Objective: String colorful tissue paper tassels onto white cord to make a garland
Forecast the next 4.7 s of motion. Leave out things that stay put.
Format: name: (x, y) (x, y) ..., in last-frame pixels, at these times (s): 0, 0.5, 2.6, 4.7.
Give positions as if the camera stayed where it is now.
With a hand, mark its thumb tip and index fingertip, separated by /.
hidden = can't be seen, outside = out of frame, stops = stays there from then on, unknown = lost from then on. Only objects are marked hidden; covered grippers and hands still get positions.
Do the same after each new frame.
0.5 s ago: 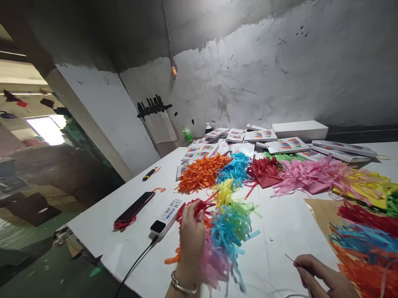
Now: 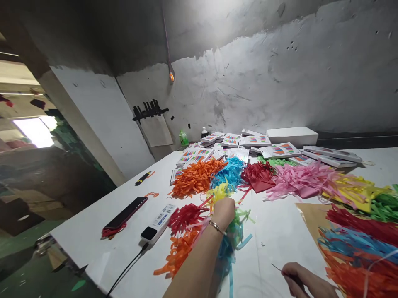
green tissue tassel: (238, 222) (260, 272) (259, 282) (321, 238)
pink tissue tassel: (207, 259) (210, 250) stops
thin metal needle: hidden (293, 243) (277, 288) hidden
left hand: (242, 202)/(240, 202) (250, 254)/(265, 254) (267, 297)/(277, 291) (217, 206)/(214, 204)

